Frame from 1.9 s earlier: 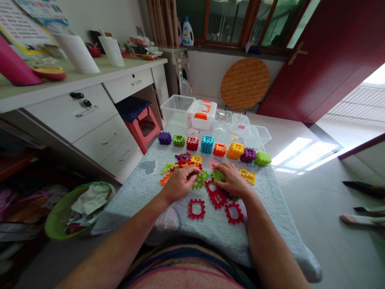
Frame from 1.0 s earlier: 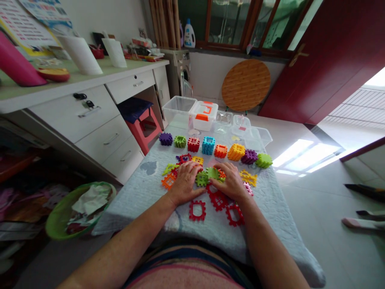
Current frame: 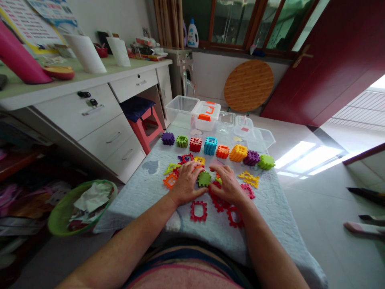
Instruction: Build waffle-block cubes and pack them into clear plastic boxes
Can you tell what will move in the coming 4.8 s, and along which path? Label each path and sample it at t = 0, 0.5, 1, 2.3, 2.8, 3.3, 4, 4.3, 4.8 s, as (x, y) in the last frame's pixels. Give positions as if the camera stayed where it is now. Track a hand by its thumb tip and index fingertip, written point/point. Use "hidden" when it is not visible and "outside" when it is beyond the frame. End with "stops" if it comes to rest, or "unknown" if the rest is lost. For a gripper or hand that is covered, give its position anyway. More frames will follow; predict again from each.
solid green waffle tile: (205, 179) (206, 179) (205, 179) (182, 137) stops
left hand: (209, 190)/(205, 171) (210, 189)/(207, 175) (207, 188)/(206, 175) (181, 145)/(184, 135) (181, 146)/(183, 135) (180, 145)/(182, 134) (193, 174)/(194, 163) (199, 178)/(197, 159) (201, 180)/(204, 174)
right hand: (213, 183)/(208, 170) (226, 171)/(223, 164) (225, 171)/(222, 165) (226, 170)/(224, 166) (228, 170)/(225, 165) (227, 170)/(225, 165) (227, 172)/(223, 167) (226, 172)/(222, 168) (223, 175)/(218, 169)

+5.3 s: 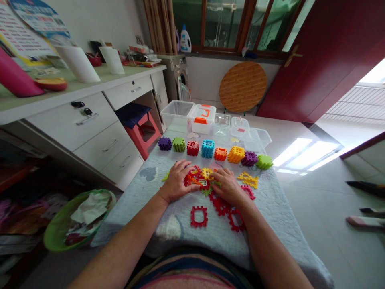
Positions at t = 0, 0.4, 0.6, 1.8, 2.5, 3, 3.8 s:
red square waffle tile: (203, 184) (203, 184) (203, 184) (203, 184) (203, 184) (204, 190) (210, 180)
left hand: (198, 185)/(196, 171) (199, 192)/(197, 180) (195, 181)/(191, 176) (195, 174)/(192, 167) (200, 178)/(193, 175) (194, 177)/(195, 166) (196, 178)/(199, 164)
right hand: (213, 184)/(209, 179) (213, 183)/(207, 176) (212, 181)/(210, 180) (209, 186)/(206, 180) (219, 175)/(213, 175) (205, 197)/(205, 186) (214, 174)/(210, 170)

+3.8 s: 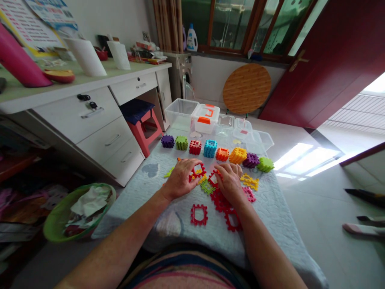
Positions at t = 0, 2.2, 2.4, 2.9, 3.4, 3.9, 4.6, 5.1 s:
red open-frame waffle tile: (197, 171) hidden (215, 180) (196, 141) stops
right hand: (216, 174)/(212, 170) (236, 168)/(232, 166) (236, 168)/(232, 166) (234, 168)/(231, 167) (233, 168)/(230, 167) (233, 169)/(229, 168) (231, 169)/(228, 169) (230, 170)/(227, 170)

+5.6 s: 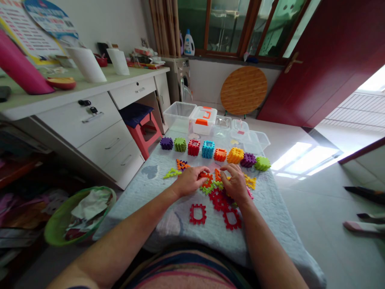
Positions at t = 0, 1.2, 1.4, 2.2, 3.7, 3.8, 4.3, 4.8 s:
orange square waffle tile: (206, 178) (221, 151) stops
yellow square waffle tile: hidden (231, 192) (231, 192) (231, 192) (231, 192) (231, 192) (215, 176) (215, 177)
left hand: (206, 180)/(210, 175) (172, 164)/(174, 163) (172, 164)/(174, 163) (173, 165)/(175, 164) stops
right hand: (221, 172)/(219, 172) (224, 155)/(223, 148) (224, 156)/(222, 149) (226, 184)/(226, 176) (229, 181)/(227, 183) (229, 177)/(226, 176) (219, 174)/(218, 171) (213, 183)/(215, 173)

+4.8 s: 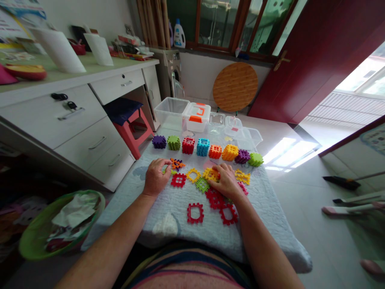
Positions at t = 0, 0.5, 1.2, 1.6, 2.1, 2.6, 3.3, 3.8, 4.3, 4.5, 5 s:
yellow square waffle tile: (211, 174) (210, 173) (236, 146) (233, 148) stops
purple square waffle tile: (226, 190) (226, 190) (226, 190) (226, 190) (226, 190) (226, 186) (231, 171) (225, 173) (225, 172) (239, 164) (243, 152)
red open-frame waffle tile: (195, 213) (195, 213) (195, 213) (195, 213) (195, 213) (195, 213) (196, 212) (194, 196) stops
left hand: (169, 166)/(171, 165) (169, 166)/(172, 165) (169, 165)/(171, 165) (169, 165)/(171, 165) (169, 166)/(171, 165) (169, 167)/(172, 166) (198, 218)/(202, 201) (194, 202)/(199, 190) (184, 180)/(185, 176) stops
right hand: (209, 180)/(211, 170) (206, 178)/(211, 172) (237, 151)/(236, 142) (233, 155)/(232, 144) (233, 154)/(235, 140) (221, 193)/(217, 178) (231, 171)/(228, 160) (225, 172)/(226, 161) (222, 176)/(224, 163) (237, 171)/(235, 158) (246, 159)/(239, 149)

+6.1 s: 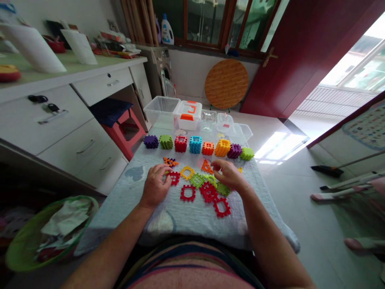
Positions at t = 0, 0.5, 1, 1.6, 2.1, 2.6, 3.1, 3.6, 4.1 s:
red open-frame waffle tile: (188, 193) (188, 193) (188, 193) (187, 193) (198, 177) (199, 178) (194, 177) (198, 179) (197, 179)
red four-pane window tile: (173, 178) (172, 178) (172, 180) (172, 178) (175, 179) (176, 181) (191, 177) (197, 178) (197, 178)
left hand: (168, 176)/(172, 172) (170, 179)/(175, 174) (171, 184)/(179, 177) (170, 177)/(172, 167) (180, 182)/(179, 171) (182, 186)/(181, 171) (195, 185)/(197, 168) (198, 185)/(202, 168) (195, 183)/(202, 168)
right hand: (216, 172)/(211, 169) (209, 173)/(205, 172) (199, 184)/(199, 180) (186, 204)/(187, 191) (198, 177)/(195, 169) (196, 185)/(196, 170) (207, 172)/(206, 163) (210, 171)/(208, 164) (211, 170)/(209, 164)

